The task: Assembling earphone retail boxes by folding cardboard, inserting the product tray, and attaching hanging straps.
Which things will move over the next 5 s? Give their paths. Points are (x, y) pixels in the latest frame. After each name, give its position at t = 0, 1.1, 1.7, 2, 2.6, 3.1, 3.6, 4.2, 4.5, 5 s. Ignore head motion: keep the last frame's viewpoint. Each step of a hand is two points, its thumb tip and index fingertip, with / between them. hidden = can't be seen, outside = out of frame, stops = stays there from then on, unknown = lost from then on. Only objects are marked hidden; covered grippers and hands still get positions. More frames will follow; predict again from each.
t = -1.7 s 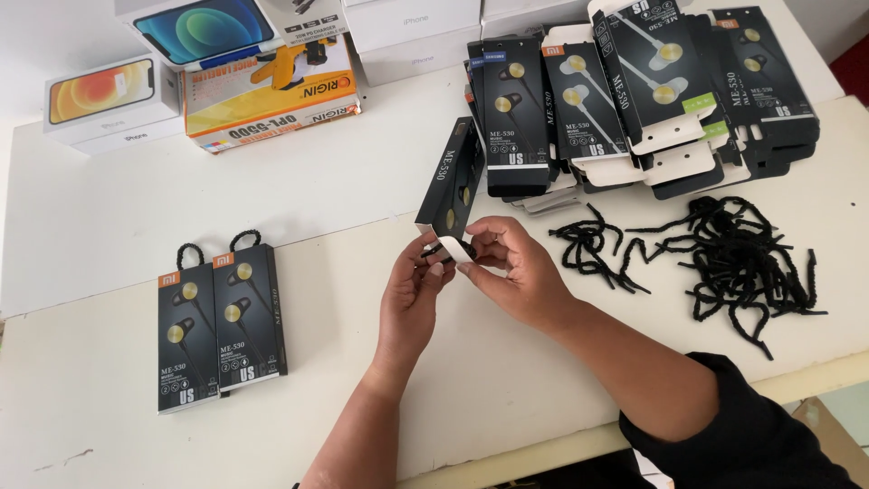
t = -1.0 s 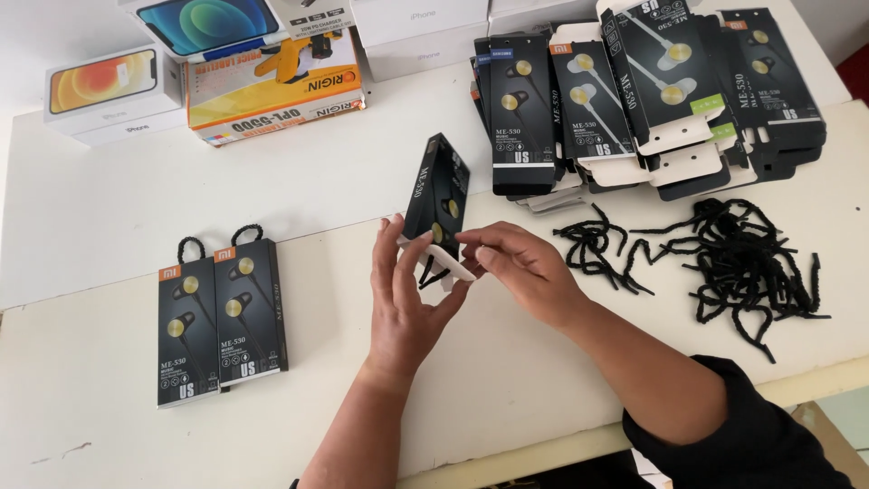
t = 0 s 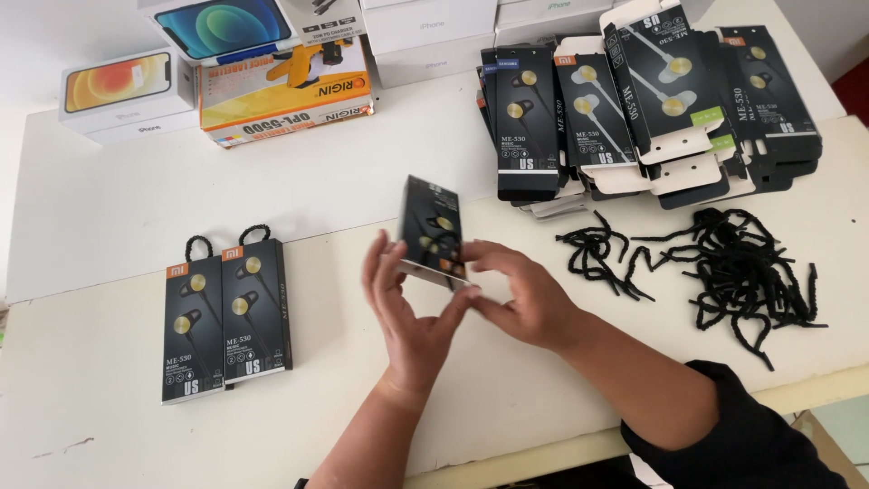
black earphone box with cord loop: (433, 231) (472, 235) (439, 247) (427, 243) (431, 242) (432, 246) (432, 244) (446, 239) (446, 240) (453, 241)
left hand: (479, 287)/(395, 245) (406, 262)/(388, 231) (385, 247)/(372, 239) (365, 245)/(360, 242) (391, 244)/(376, 244) (385, 243)/(373, 244) (387, 245)/(370, 242) (409, 283)/(382, 240) (372, 265)/(382, 242) (439, 272)/(392, 228)
right hand: (462, 298)/(471, 263) (543, 237)/(563, 230) (519, 228)/(530, 214) (526, 222)/(512, 218) (508, 227)/(519, 216) (512, 227)/(519, 210) (509, 224)/(517, 210) (521, 219)/(526, 204) (520, 217)/(527, 201) (541, 205)/(537, 198)

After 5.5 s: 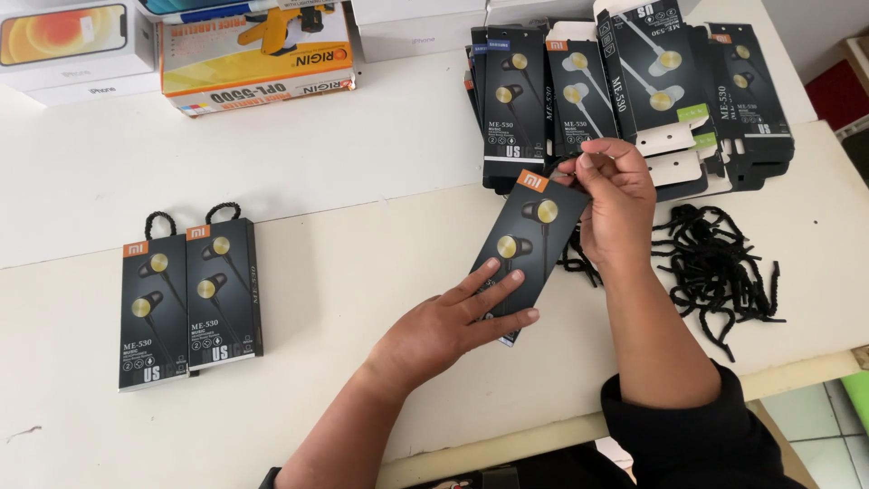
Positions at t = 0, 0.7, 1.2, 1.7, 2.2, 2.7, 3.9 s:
black earphone box with cord loop: (525, 251) (366, 273) (264, 287) (247, 291) stops
flat black earphone carton: (584, 102) (584, 102) (584, 102) (584, 102) (584, 102) (584, 102) (457, 211)
left hand: (475, 325)/(527, 319) (370, 347)/(391, 325) (275, 360)/(294, 319) (355, 368)/(364, 324) (435, 286)/(436, 256) (566, 210)/(553, 179) (429, 254)/(452, 218)
right hand: (583, 155)/(591, 148) (387, 228)/(380, 197) (284, 236)/(271, 220) (325, 272)/(318, 254) (482, 278)/(478, 266) (588, 207)/(588, 175) (480, 228)/(490, 180)

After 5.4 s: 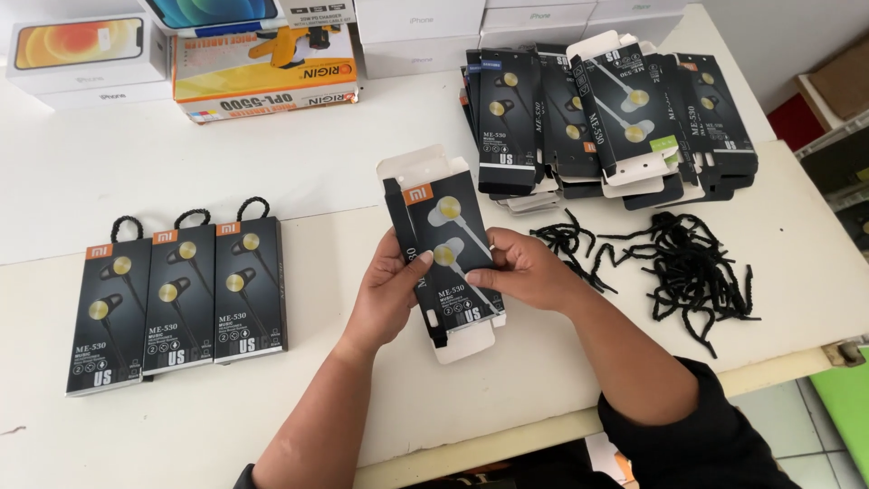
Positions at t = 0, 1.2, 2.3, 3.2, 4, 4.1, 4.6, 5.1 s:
flat black earphone carton: (445, 253) (447, 286) (478, 289) (440, 262) (486, 265) (485, 258) (472, 243) (434, 249)
left hand: (429, 254)/(426, 217) (421, 251)/(422, 233) (466, 295)/(460, 240) (421, 247)/(422, 230) (474, 299)/(469, 244) (470, 302)/(465, 245) (462, 285)/(451, 235) (423, 246)/(417, 220)
right hand: (462, 278)/(467, 265) (470, 295)/(471, 288) (487, 234)/(486, 234) (464, 296)/(460, 266) (493, 231)/(499, 214) (497, 225)/(503, 209) (485, 241)/(488, 236) (469, 290)/(469, 285)

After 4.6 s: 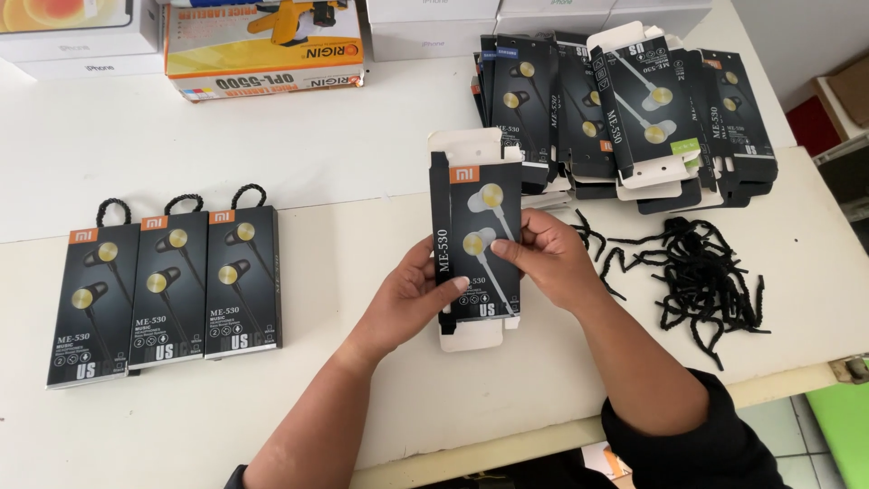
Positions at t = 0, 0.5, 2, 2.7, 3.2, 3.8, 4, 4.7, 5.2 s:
flat black earphone carton: (478, 240) (437, 246) (449, 248) (445, 245) (440, 246) (502, 264) (501, 256) (462, 210) (430, 242)
left hand: (467, 285)/(456, 232) (427, 244)/(422, 214) (434, 261)/(422, 210) (421, 251)/(414, 213) (444, 264)/(440, 240) (484, 307)/(475, 242) (477, 299)/(476, 246) (438, 257)/(413, 202) (437, 267)/(454, 226)
right hand: (492, 239)/(495, 234) (473, 289)/(472, 284) (486, 274)/(494, 285) (471, 292)/(490, 304) (475, 305)/(503, 309) (502, 232)/(509, 222) (508, 224)/(514, 210) (495, 243)/(505, 225) (472, 294)/(456, 243)

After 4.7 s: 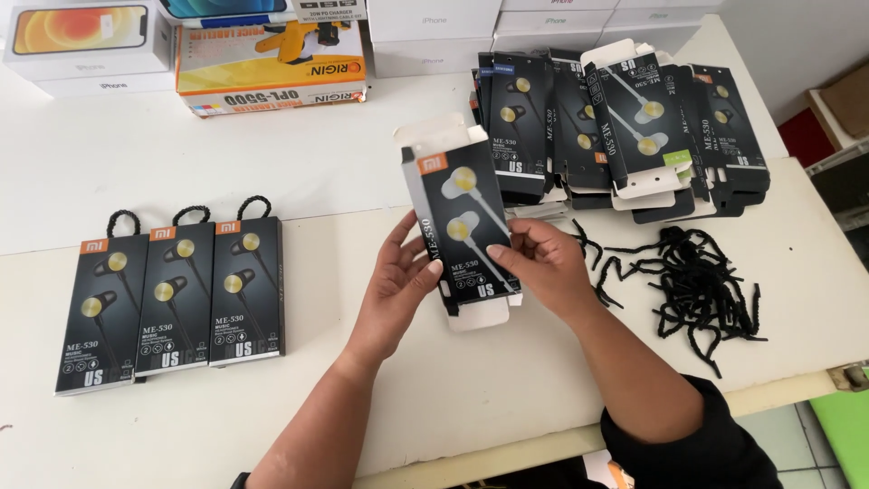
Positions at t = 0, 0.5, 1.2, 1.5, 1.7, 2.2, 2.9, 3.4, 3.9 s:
flat black earphone carton: (460, 221) (429, 252) (448, 245) (452, 234) (451, 227) (444, 236) (452, 224) (458, 220) (454, 208)
left hand: (437, 267)/(412, 214) (435, 277)/(452, 237) (437, 261)/(425, 282) (433, 255)/(418, 279) (420, 244)/(397, 211) (425, 247)/(398, 216) (426, 254)/(411, 219) (434, 269)/(413, 214) (439, 258)/(409, 197)
right hand: (492, 253)/(502, 235) (470, 303)/(454, 253) (479, 251)/(475, 244) (482, 249)/(482, 239) (478, 244)/(482, 230) (461, 253)/(475, 234) (466, 246)/(472, 237) (465, 242)/(471, 236) (468, 250)/(470, 232)

